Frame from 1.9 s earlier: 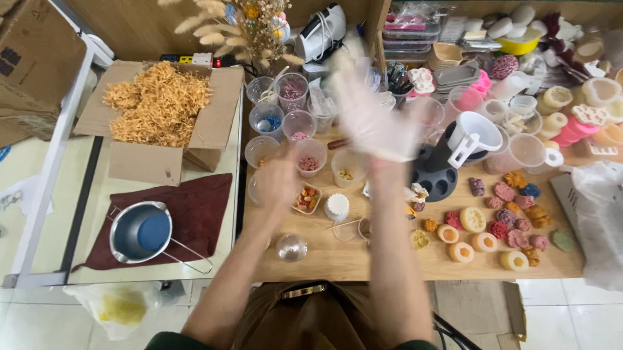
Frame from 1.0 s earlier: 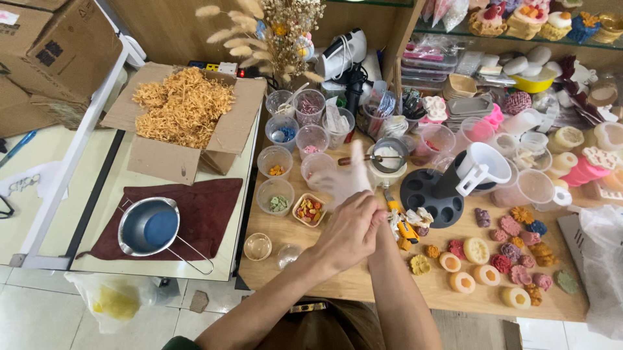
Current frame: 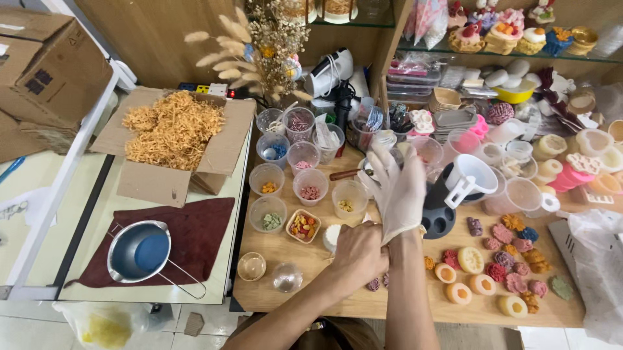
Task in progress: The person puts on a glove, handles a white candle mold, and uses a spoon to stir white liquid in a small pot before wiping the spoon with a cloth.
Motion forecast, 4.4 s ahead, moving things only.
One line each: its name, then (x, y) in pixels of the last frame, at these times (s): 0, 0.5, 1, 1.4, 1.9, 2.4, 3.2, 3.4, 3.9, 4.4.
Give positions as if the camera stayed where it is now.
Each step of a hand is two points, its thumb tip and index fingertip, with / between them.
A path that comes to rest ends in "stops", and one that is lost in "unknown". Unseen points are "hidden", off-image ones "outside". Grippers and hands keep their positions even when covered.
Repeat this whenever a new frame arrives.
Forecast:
left hand: (381, 253)/(380, 241) (340, 220)/(344, 210) (339, 226)/(340, 206) (341, 217)/(333, 215) (342, 234)/(350, 212) (368, 266)/(363, 246) (369, 287)/(360, 286) (334, 273)/(325, 275) (323, 242)/(313, 242) (310, 243)/(302, 243)
right hand: (425, 163)/(399, 141) (324, 195)/(308, 184) (309, 212)/(304, 194) (300, 185)/(314, 156) (314, 190)/(330, 158) (365, 172)/(341, 171) (388, 233)/(374, 228) (395, 233)/(380, 230) (380, 196)/(376, 198) (384, 191)/(375, 196)

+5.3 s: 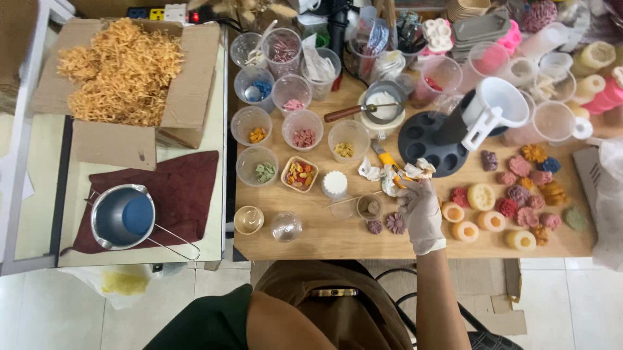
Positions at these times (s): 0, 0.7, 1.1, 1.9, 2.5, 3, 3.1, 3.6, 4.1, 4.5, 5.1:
pale blue silicone mold: (335, 192) (331, 193) (339, 187) (359, 186) (359, 193) (351, 182) (350, 176) (393, 74) (390, 82) (389, 79) (386, 84)
white textured candle: (335, 182) (331, 180) (357, 184) (387, 192) (387, 193) (379, 180) (376, 176) (411, 85) (410, 83) (406, 78) (401, 83)
left hand: (338, 255)/(321, 230) (280, 213)/(284, 208) (292, 220)/(298, 211) (355, 193)/(345, 203) (358, 194)/(345, 208) (358, 188)/(348, 197) (354, 181)/(347, 189) (400, 63)/(402, 69) (382, 91)/(396, 80) (390, 91)/(391, 79) (391, 85)/(388, 82)
right hand: (429, 180)/(403, 183) (325, 192)/(343, 164) (344, 194)/(355, 173) (369, 216)/(380, 165) (374, 218)/(372, 176) (369, 197)/(366, 158) (364, 190)/(361, 153) (400, 93)/(401, 66) (409, 84)/(403, 70) (403, 77)/(399, 69) (393, 86)/(386, 72)

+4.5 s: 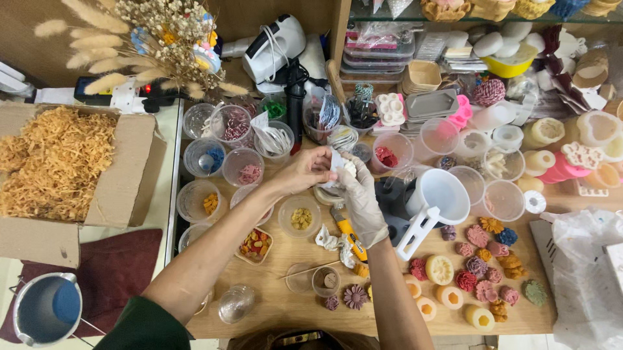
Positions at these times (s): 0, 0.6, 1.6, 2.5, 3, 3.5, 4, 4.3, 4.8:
pale blue silicone mold: (334, 167) (332, 170) (332, 168) (325, 164) (320, 164) (332, 168) (332, 165) (327, 166) (325, 155)
left hand: (335, 178)/(338, 165) (337, 171)/(334, 167) (338, 164)/(336, 163) (319, 139)/(328, 161) (326, 150)/(329, 160) (336, 160)/(342, 166) (333, 168)/(337, 172) (337, 156)/(321, 168) (332, 158)/(333, 157)
right hand: (343, 170)/(343, 157) (336, 176)/(331, 159) (343, 177)/(336, 155) (330, 178)/(338, 153) (329, 172)/(334, 152) (343, 175)/(343, 155) (353, 168)/(344, 152) (338, 168)/(338, 152) (339, 167)/(341, 146)

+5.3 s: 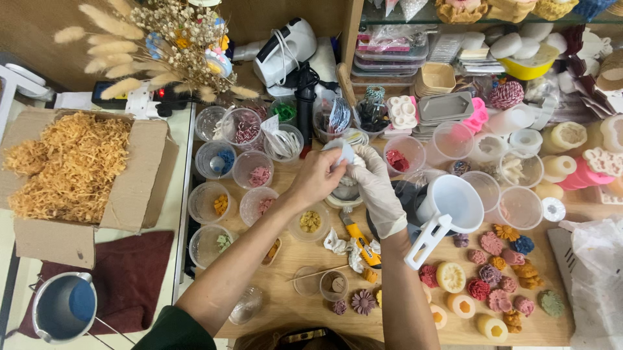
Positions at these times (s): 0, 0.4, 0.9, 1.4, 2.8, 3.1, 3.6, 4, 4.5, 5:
pale blue silicone mold: (339, 153) (337, 149) (340, 142) (333, 137) (228, 225) (206, 239) (204, 251) (214, 252) (247, 260) (259, 241)
white textured candle: (356, 164) (357, 160) (353, 161) (353, 162) (334, 215) (287, 247) (293, 260) stops
left hand: (347, 165)/(346, 169) (345, 163)/(344, 161) (341, 151)/(326, 157) (333, 140)/(328, 143) (198, 213)/(213, 206) (172, 229)/(187, 218) (169, 241)/(185, 232) (178, 253)/(200, 237) (245, 262)/(245, 238) (267, 250)/(262, 210)
right hand: (349, 165)/(349, 148) (352, 161)/(350, 141) (350, 162)/(349, 138) (361, 157)/(354, 136) (358, 200)/(326, 199) (294, 256)/(292, 229) (286, 270)/(297, 244) (280, 270)/(296, 245) (261, 259)/(264, 247) (262, 232)/(276, 223)

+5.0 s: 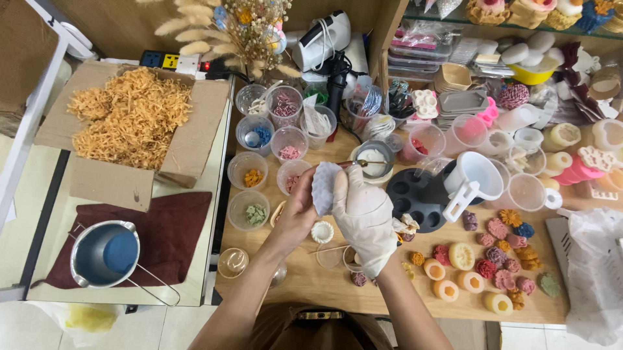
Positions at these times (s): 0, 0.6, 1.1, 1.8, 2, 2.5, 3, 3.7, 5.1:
pale blue silicone mold: (326, 189) (327, 186) (331, 187) (322, 185) (318, 175) (312, 179) (298, 195) (313, 200) (173, 226)
left hand: (330, 199)/(324, 167) (323, 190)/(327, 161) (328, 190)/(333, 160) (307, 183)/(323, 157) (309, 178)/(321, 155) (283, 161)/(313, 157) (282, 168)/(309, 172) (290, 170)/(326, 166) (204, 230)/(217, 226)
right hand: (338, 175)/(345, 172) (365, 189)/(345, 171) (341, 184)/(333, 163) (327, 171)/(343, 179) (322, 173)/(337, 166) (338, 169)/(329, 184) (365, 172)/(356, 195) (310, 212)/(323, 159) (298, 224)/(306, 210)

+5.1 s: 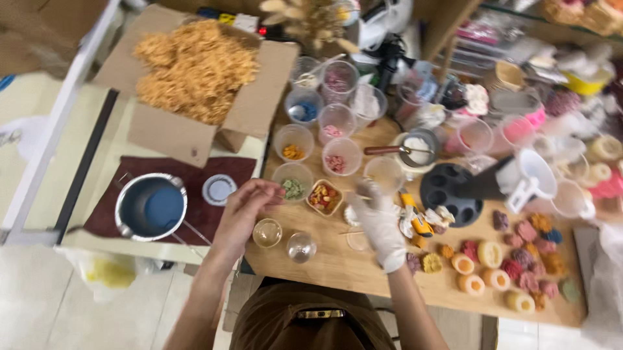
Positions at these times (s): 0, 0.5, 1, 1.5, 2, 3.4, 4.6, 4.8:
clear cup of purple wax pieces: (546, 179) (546, 179) (546, 179) (546, 179) (551, 185) (331, 255) (268, 233) (268, 233)
clear cup of pale pink wax pieces: (567, 198) (567, 198) (567, 198) (549, 187) (554, 193) (356, 250) (304, 218) (304, 218)
small tan cup: (267, 232) (267, 232) (267, 232) (267, 232) (267, 232) (267, 253) (280, 269) (285, 274)
left hand: (269, 191)/(278, 189) (343, 208)/(347, 212) (413, 206)/(413, 208) (438, 200)/(436, 200) (405, 197)/(405, 196) (270, 269)/(260, 245) (286, 288)/(273, 250) (289, 295)/(282, 256)
right hand: (346, 199)/(352, 186) (454, 230)/(457, 221) (539, 215)/(572, 215) (532, 182)/(558, 165) (553, 186)/(559, 191) (371, 249)/(374, 237) (293, 275)/(310, 238) (305, 271)/(312, 239)

